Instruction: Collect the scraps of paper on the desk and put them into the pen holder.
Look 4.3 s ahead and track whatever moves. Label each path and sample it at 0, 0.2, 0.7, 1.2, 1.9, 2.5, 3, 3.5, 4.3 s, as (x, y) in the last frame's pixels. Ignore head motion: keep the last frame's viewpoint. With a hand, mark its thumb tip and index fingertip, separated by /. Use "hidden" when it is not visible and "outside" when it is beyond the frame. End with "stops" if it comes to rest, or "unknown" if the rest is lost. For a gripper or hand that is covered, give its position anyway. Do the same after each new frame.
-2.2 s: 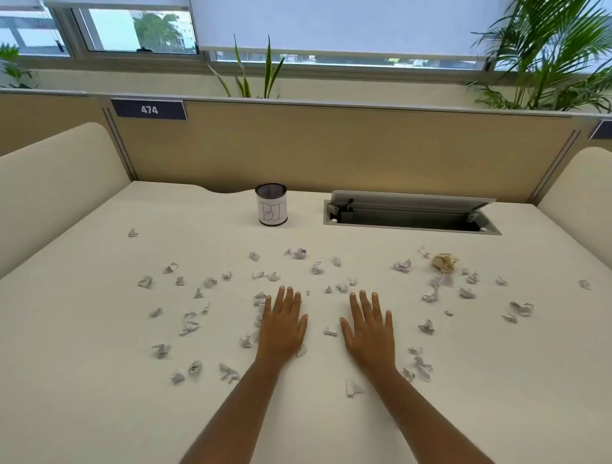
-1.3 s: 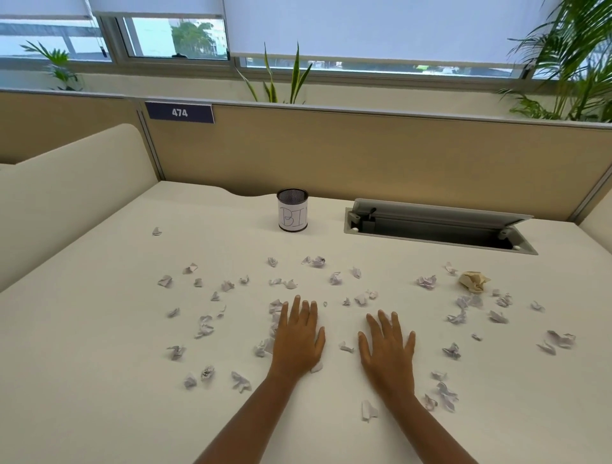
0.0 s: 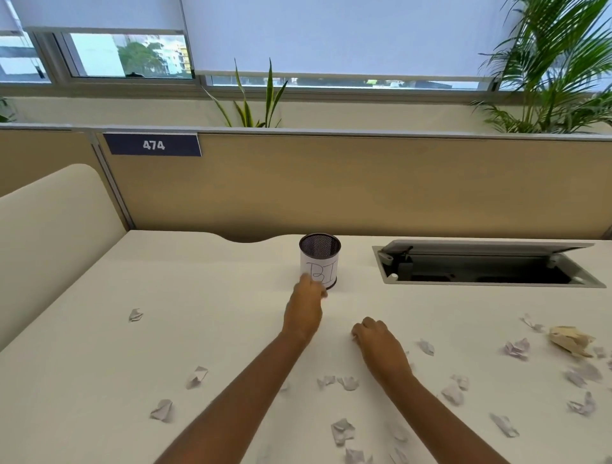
crumpled white paper scrap: (351, 291) (345, 276) (331, 239) hidden hidden hidden hidden hidden hidden
small crumpled white paper scrap: (136, 315) (136, 315) (136, 315) (136, 315) hidden hidden (197, 331) hidden hidden
crumpled white paper scrap: (162, 410) (162, 410) (162, 410) (162, 410) (162, 410) (162, 410) (214, 388) (319, 247) hidden
left hand: (311, 294)/(319, 288) (316, 244)/(323, 243) (318, 257)/(319, 247) (265, 291)/(274, 283) (151, 315)/(151, 288) (155, 323)/(167, 311) (184, 335)/(199, 330) (294, 261)/(298, 254) (301, 258)/(309, 251)
right hand: (362, 333)/(356, 329) (361, 331)/(357, 329) (335, 234)/(332, 233) (314, 277)/(306, 272) (183, 383)/(174, 361) (161, 407)/(153, 396) (214, 376)/(213, 376) (315, 242)/(316, 259) (343, 273)/(335, 259)

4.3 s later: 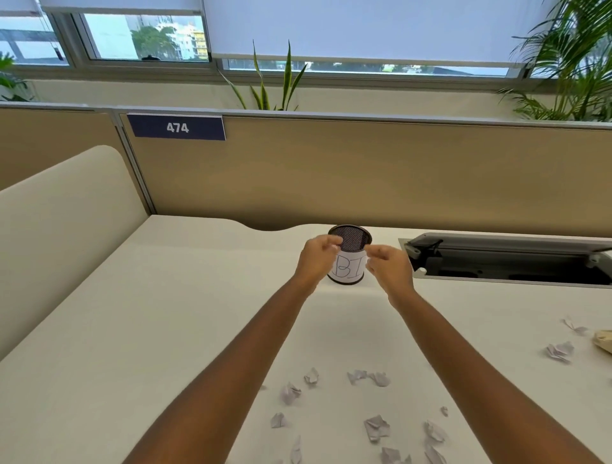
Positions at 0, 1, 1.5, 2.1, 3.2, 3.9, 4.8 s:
twisted white paper scrap: (379, 379) hidden hidden (395, 284) hidden hidden hidden
small crumpled white paper scrap: hidden (256, 386) (256, 386) (256, 386) (256, 386) (314, 379) hidden
crumpled white paper scrap: (438, 361) (438, 361) (438, 361) (438, 361) (438, 361) (397, 385) (391, 313)
left hand: (332, 248)/(339, 241) (313, 365)/(323, 360) (349, 253)/(357, 255) (334, 244)/(339, 212) (310, 344)/(298, 317) (297, 383)/(315, 378) (342, 239)/(351, 229)
right hand: (374, 264)/(365, 250) (371, 377)/(358, 374) (378, 355)/(368, 352) (378, 274)/(372, 273) (426, 349)/(435, 337) (398, 380)/(382, 370) (385, 313)/(377, 304)

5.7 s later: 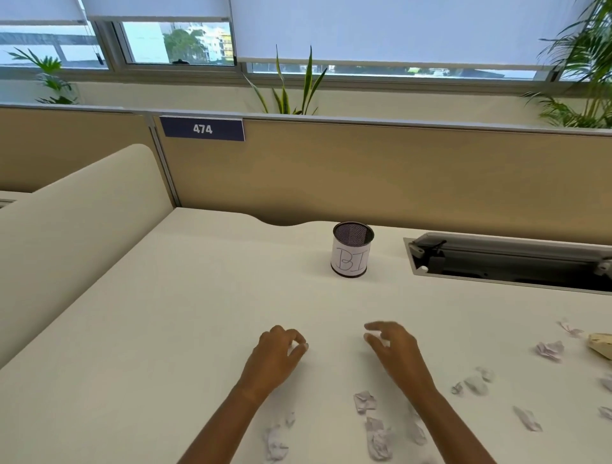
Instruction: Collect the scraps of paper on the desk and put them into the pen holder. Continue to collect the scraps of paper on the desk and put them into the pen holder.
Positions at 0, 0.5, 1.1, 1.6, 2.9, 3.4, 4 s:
crumpled white paper scrap: (364, 402) (384, 398) (409, 393) (405, 349) (349, 240) hidden hidden
left hand: (305, 339)/(305, 338) (296, 392)/(308, 380) (332, 382)/(344, 377) (363, 276)/(369, 268) (343, 293)/(331, 266) (340, 334)/(339, 318) (248, 381)/(248, 356)
right hand: (367, 334)/(364, 326) (374, 442)/(345, 389) (401, 395)/(395, 396) (413, 352)/(400, 357) (360, 233)/(359, 217) (352, 339)/(352, 322) (288, 430)/(286, 388)

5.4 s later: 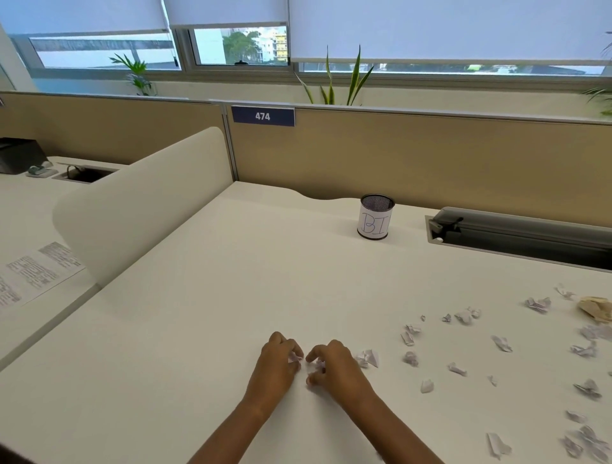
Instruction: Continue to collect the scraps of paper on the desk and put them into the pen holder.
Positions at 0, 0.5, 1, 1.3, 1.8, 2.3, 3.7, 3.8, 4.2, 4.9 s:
bunch of white paper scraps: (317, 365) (341, 312) (377, 259) (376, 245) (387, 197) hidden hidden hidden hidden hidden
small crumpled white paper scrap: (295, 357) (330, 296) hidden hidden hidden hidden hidden hidden hidden hidden
small wad of white paper scraps: (464, 318) (464, 318) (464, 318) (464, 318) hidden hidden (459, 297) (437, 291) (422, 299) (392, 206)
left hand: (294, 356)/(300, 352) (335, 297)/(338, 296) (373, 253)/(381, 252) (375, 235)/(379, 219) (362, 295)/(353, 277) (361, 301)/(356, 283) (419, 297)/(423, 300) (419, 294)/(429, 296) (416, 293)/(434, 286) (383, 199)/(395, 197)
right hand: (308, 373)/(305, 355) (339, 309)/(333, 307) (375, 255)/(369, 250) (375, 246)/(370, 238) (389, 192)/(382, 187) (419, 219)/(419, 216) (449, 297)/(445, 294) (437, 289)/(431, 285) (428, 279)/(417, 272) (437, 293)/(436, 272)

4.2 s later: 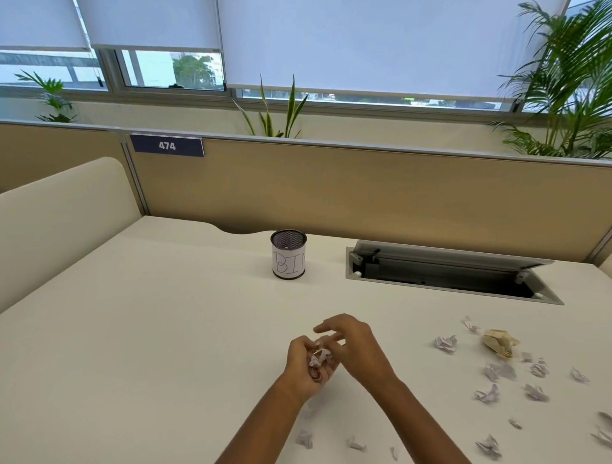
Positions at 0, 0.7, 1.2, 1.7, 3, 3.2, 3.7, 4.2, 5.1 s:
small wad of white paper scraps: (320, 358) (291, 248) hidden hidden hidden hidden hidden hidden hidden
crumpled white paper scrap: (305, 439) (305, 439) (305, 439) (305, 439) (299, 400) (296, 395) (290, 382) (273, 281) hidden
twisted white paper scrap: (356, 444) (356, 444) (356, 444) (356, 444) hidden hidden (292, 368) (275, 279) hidden
left hand: (318, 347)/(332, 340) (284, 240)/(295, 237) (284, 208)/(289, 207) (312, 316)/(321, 310) (294, 396)/(306, 393) (312, 397)/(328, 393) (296, 366)/(297, 370) (269, 275)/(283, 273) (295, 265)/(300, 262)
right hand: (325, 334)/(314, 326) (345, 342)/(345, 316) (347, 339)/(344, 350) (346, 348)/(346, 324) (337, 419)/(326, 415) (315, 392)/(306, 388) (298, 360)/(282, 353) (322, 351)/(321, 329) (329, 355)/(324, 333)

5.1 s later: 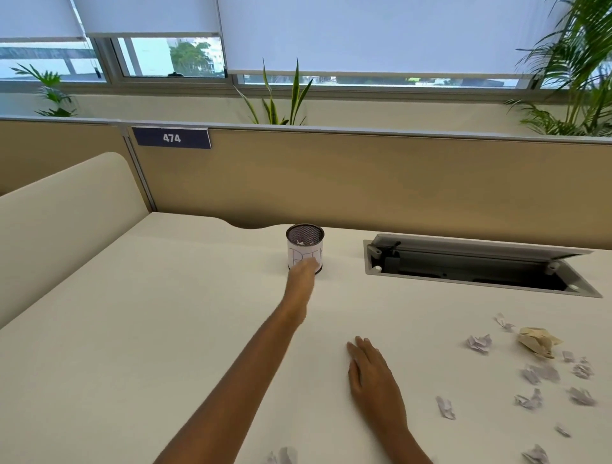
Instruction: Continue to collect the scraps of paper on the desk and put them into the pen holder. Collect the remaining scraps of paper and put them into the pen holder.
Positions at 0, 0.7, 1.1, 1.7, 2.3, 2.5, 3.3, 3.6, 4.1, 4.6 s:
bunch of white paper scraps: (283, 456) hidden hidden hidden (339, 455) (339, 441) (340, 371) (341, 326) (342, 274) (304, 229)
left hand: (317, 263)/(324, 261) (283, 412)/(272, 385) outside outside outside (310, 426)/outside (331, 365)/(346, 360) (354, 319)/(352, 299) (290, 315)/(300, 338) (312, 319)/(301, 339)
right hand: (355, 357)/(349, 334) (283, 445)/(279, 410) outside/(270, 458) outside/(321, 455) outside/(327, 452) (332, 457)/(327, 446) (349, 372)/(333, 374) (357, 331)/(333, 318) (341, 265)/(333, 259) (310, 207)/(309, 209)

